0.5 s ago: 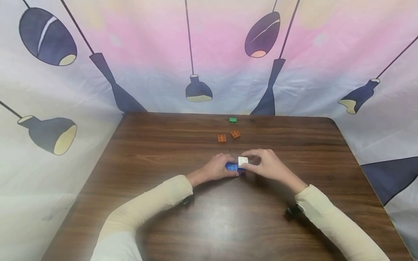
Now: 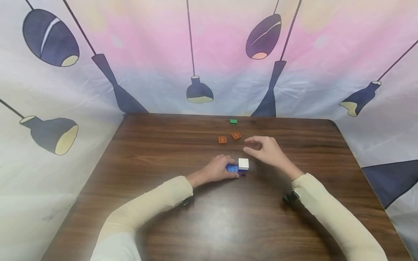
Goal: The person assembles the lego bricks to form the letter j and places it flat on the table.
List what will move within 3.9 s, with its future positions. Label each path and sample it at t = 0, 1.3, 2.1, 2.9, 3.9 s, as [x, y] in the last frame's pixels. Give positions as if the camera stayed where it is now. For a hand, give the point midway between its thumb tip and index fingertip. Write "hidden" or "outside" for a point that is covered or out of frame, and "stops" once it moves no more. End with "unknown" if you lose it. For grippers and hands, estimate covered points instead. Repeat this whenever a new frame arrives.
orange lego brick: [236, 136] [236, 136] [237, 136] [243, 134] [247, 138]
right hand: [239, 145] [231, 135] [232, 136] [237, 134] [241, 139]

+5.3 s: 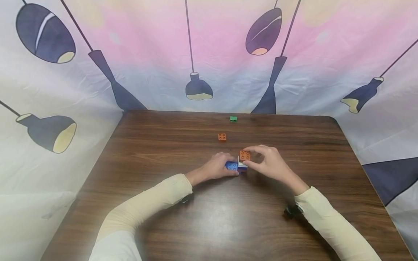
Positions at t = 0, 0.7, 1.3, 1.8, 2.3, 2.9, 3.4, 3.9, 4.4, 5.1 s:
right hand: [239, 157] [239, 159] [238, 159] [238, 160] [238, 160] [239, 143] [229, 137] [222, 136] stops

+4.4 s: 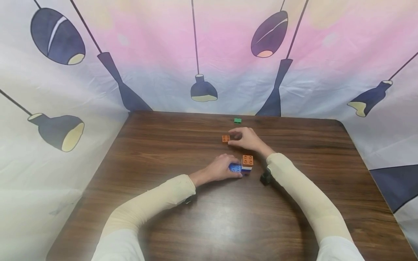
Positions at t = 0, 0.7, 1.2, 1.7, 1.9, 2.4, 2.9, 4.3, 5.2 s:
orange lego brick: [225, 138] [227, 139] [233, 135] [236, 133] [239, 132] [242, 136] [246, 144] [249, 156] [249, 157]
right hand: [223, 137] [223, 139] [228, 135] [231, 133] [233, 132] [237, 136] [241, 144] [244, 157] [243, 159]

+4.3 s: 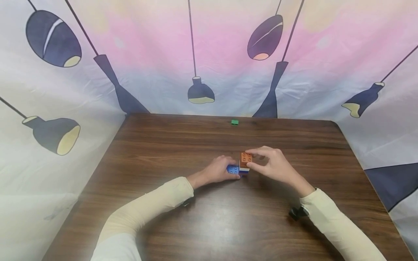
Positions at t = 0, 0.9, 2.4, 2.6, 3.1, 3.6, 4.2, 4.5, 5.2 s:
white lego brick: [244, 170] [244, 170] [244, 170] [244, 170] [244, 168] [244, 161] [243, 153] [242, 150] [240, 148]
orange lego brick: [244, 166] [244, 166] [244, 166] [244, 166] [244, 166] [244, 156] [243, 148] [243, 145] [242, 144]
orange lego brick: [246, 157] [247, 158] [247, 159] [246, 158] [246, 157] [245, 149] [244, 142] [243, 139] [242, 139]
left hand: [234, 172] [234, 172] [232, 171] [228, 170] [224, 169] [224, 166] [223, 162] stops
right hand: [242, 159] [241, 160] [243, 161] [243, 162] [242, 161] [242, 149] [241, 143] stops

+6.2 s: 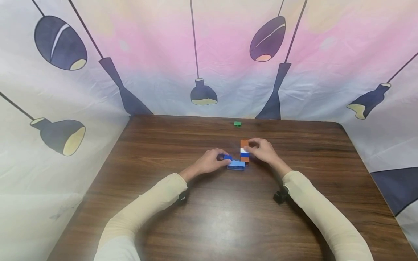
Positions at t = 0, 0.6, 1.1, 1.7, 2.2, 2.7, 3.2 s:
green lego brick: [238, 124] [238, 124] [238, 124] [237, 123] [238, 127] [241, 132] hidden
right hand: [242, 144] [240, 126] [235, 121] [234, 123] [236, 126] [239, 132] unknown

